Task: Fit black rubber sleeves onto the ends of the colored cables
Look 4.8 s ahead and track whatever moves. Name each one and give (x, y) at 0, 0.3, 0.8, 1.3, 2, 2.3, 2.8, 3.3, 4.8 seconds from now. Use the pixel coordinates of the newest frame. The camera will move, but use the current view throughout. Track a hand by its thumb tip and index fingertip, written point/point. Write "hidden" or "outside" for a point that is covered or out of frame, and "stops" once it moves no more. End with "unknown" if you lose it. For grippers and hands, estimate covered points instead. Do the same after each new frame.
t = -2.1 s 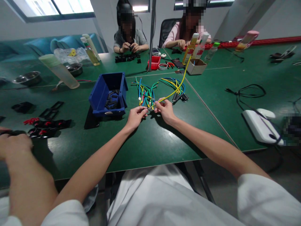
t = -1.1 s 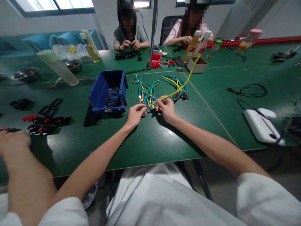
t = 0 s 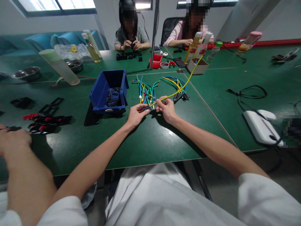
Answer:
right hand: (156, 100)/(159, 100) (156, 100)/(159, 101) (155, 101)/(158, 101) (154, 102)/(157, 102) (154, 103)/(156, 103) (153, 103)/(156, 103) (153, 103)/(156, 104) (152, 104)/(155, 104) (151, 106)/(154, 105)

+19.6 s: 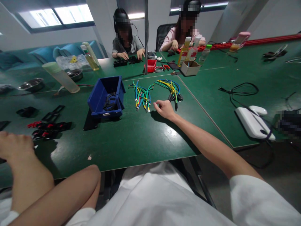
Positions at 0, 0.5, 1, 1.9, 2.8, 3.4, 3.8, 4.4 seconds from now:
right hand: (154, 104)/(155, 107) (154, 104)/(154, 108) (153, 104)/(154, 107) (146, 99)/(149, 98) (149, 99)/(149, 100) (154, 95)/(152, 95) (155, 102)/(155, 103) (157, 96)/(157, 98)

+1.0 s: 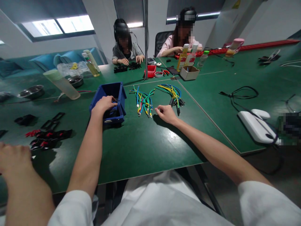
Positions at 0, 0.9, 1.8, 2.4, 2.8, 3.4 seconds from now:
left hand: (117, 105)/(115, 103) (117, 103)/(118, 101) (116, 102)/(118, 100) (117, 105)/(120, 101) (118, 106)/(121, 104) (117, 105)/(119, 105)
right hand: (156, 110)/(156, 112) (148, 104)/(151, 103) (151, 105)/(151, 105) (156, 101)/(154, 101) (158, 108)/(157, 109) (160, 102)/(159, 104)

